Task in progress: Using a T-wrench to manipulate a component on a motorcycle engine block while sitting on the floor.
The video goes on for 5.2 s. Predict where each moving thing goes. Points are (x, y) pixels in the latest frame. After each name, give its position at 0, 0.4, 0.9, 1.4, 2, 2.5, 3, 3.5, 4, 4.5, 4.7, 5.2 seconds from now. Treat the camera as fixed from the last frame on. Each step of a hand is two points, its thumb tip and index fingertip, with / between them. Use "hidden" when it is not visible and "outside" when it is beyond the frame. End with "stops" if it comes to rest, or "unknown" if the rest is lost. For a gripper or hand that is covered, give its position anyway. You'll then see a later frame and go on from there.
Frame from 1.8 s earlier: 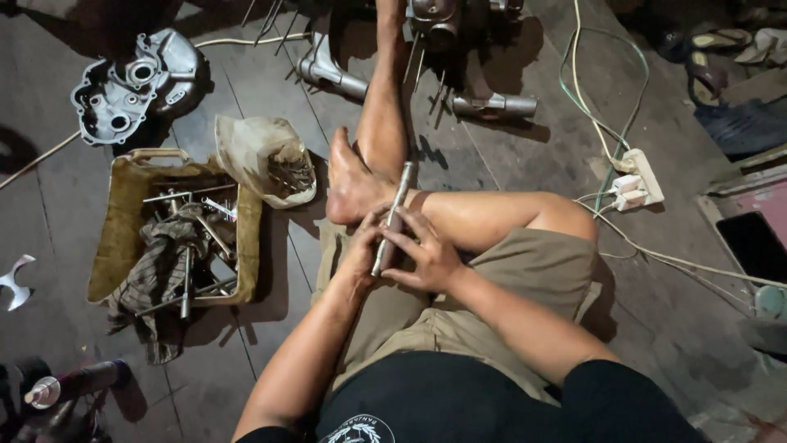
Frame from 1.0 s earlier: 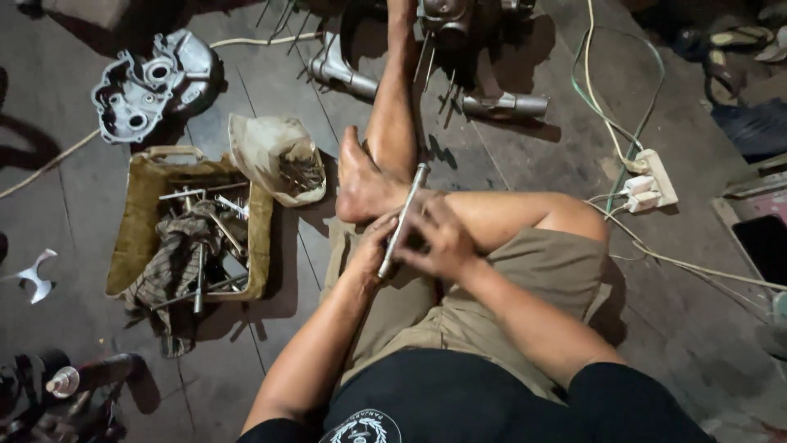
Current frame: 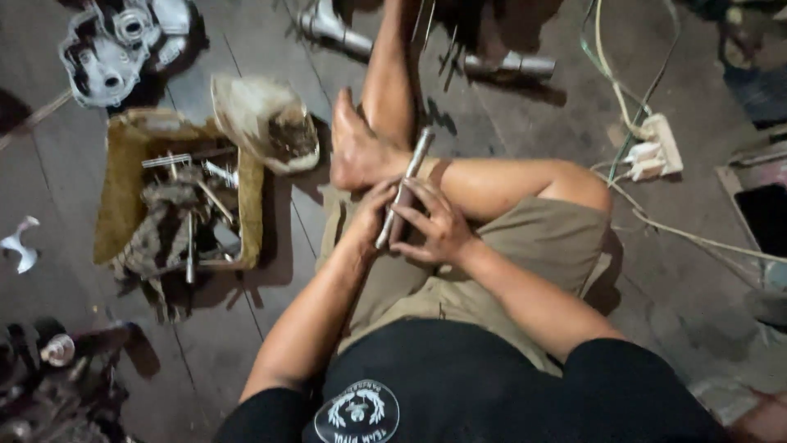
reddish-brown abrasive stone: (401, 214) (405, 196) (393, 223) (406, 190) (399, 205) (414, 197) (394, 228) (394, 225) (408, 198) (410, 193) (397, 225) (424, 174)
right hand: (389, 236)/(396, 197) (391, 229)/(395, 190) (385, 236)/(386, 201) (391, 222)/(395, 179) (390, 227)/(396, 189) (391, 227)/(393, 189) (386, 253)/(383, 216) (383, 241)/(387, 204) (390, 231)/(391, 192) (392, 230)/(394, 197) (389, 248)/(389, 212) (405, 199)/(415, 164)

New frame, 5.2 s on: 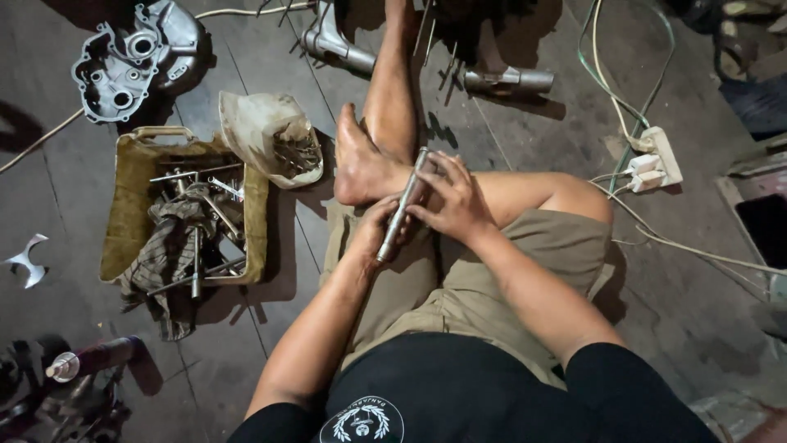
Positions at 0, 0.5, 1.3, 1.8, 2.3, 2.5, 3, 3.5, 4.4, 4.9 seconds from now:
reddish-brown abrasive stone: (423, 183) (409, 211) (406, 204) (406, 217) (390, 246) (393, 237) (394, 246) (394, 245) (447, 177) (400, 251)
right hand: (405, 208)/(414, 174) (394, 238)/(398, 204) (393, 232)/(394, 193) (392, 252)/(393, 215) (384, 275)/(379, 240) (386, 262)/(385, 227) (389, 277)/(382, 241) (388, 275)/(384, 238) (425, 203)/(438, 167) (393, 276)/(386, 242)

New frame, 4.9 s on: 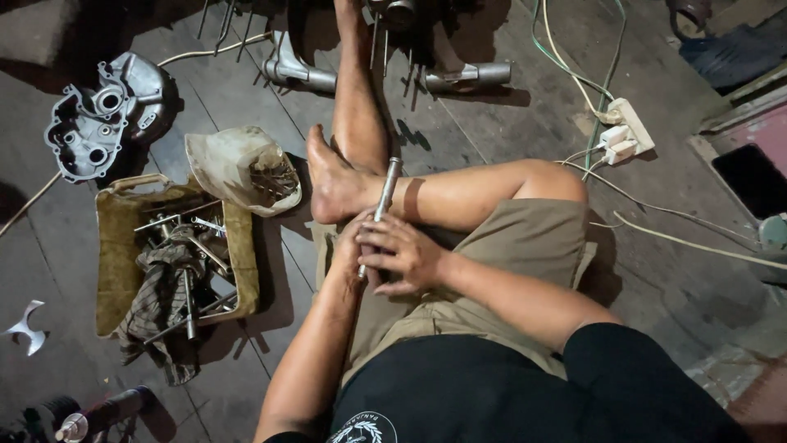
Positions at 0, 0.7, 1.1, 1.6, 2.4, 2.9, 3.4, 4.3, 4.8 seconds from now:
reddish-brown abrasive stone: (374, 262) (390, 207) (378, 257) (379, 252) (386, 221) (385, 235) (385, 244) (388, 227) (380, 238)
right hand: (370, 288)/(357, 255) (378, 242)/(381, 208) (373, 284)/(365, 254) (373, 276)/(367, 243) (375, 255)/(375, 219) (380, 265)/(376, 230) (378, 268)/(375, 233) (377, 259)/(381, 221) (376, 261)/(371, 223)

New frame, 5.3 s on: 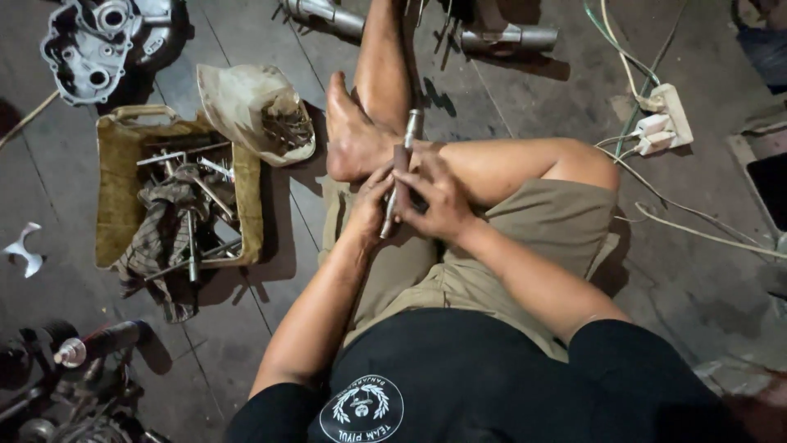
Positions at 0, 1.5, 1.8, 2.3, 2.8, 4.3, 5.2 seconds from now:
silver metal shaft: (400, 174) (373, 207) (374, 207) (376, 206) (380, 207) (375, 213) (371, 207)
reddish-brown abrasive stone: (401, 178) (388, 189) (384, 186) (382, 201) (373, 220) (383, 201) (379, 187)
left hand: (390, 177)/(396, 161) (369, 242)/(376, 229) (371, 240)/(377, 229) (370, 240)/(376, 226) (370, 241)/(377, 227) (350, 235)/(364, 221) (355, 230)/(367, 230)
right hand: (393, 206)/(394, 171) (387, 209)/(380, 191) (383, 207)/(373, 192) (390, 213)/(378, 201) (387, 221)/(380, 212) (390, 221)/(391, 214) (382, 214)/(376, 200)

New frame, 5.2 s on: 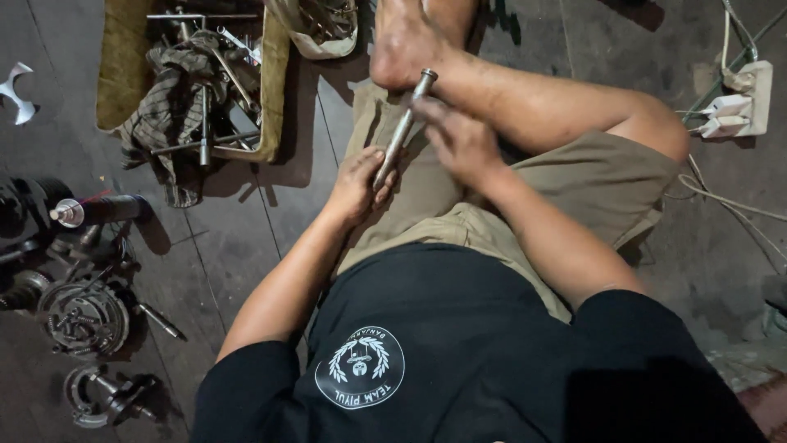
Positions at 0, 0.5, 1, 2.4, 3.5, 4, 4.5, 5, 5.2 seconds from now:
reddish-brown abrasive stone: (418, 107) (408, 132) (396, 145) (408, 139) (421, 131) (415, 132) (393, 152) (409, 133) (393, 123)
left hand: (377, 153)/(390, 156) (379, 155)/(389, 157) (381, 153)/(393, 157) (380, 160)/(390, 169) stops
right hand: (415, 141)/(412, 122) (418, 146)/(404, 124) (419, 156)/(409, 137) (415, 151)/(402, 127) (421, 148)/(413, 128) (419, 156)/(408, 133) (408, 163)/(394, 140) (409, 154)/(400, 133) (407, 158)/(395, 133)

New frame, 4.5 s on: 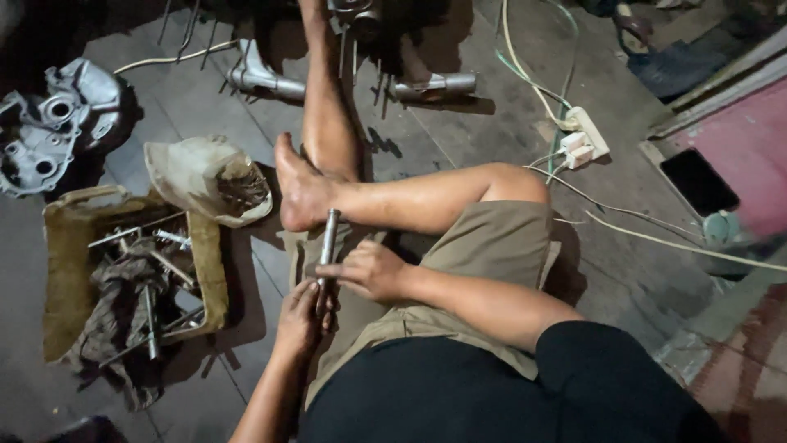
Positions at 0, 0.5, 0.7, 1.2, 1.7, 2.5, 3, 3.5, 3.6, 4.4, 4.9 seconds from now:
reddish-brown abrasive stone: (322, 272) (331, 252) (315, 250) (325, 264) (327, 269) (324, 235) (327, 243) (317, 275) (323, 255) (324, 264) (326, 231)
right hand: (339, 276)/(320, 262) (336, 268)/(323, 255) (336, 272)/(318, 257) (333, 273)/(314, 260) (339, 271)/(328, 263) (338, 257)/(323, 245) (339, 259)/(325, 247) (336, 273)/(330, 269) (338, 269)/(325, 259) (337, 267)/(321, 255) (337, 254)/(325, 240)

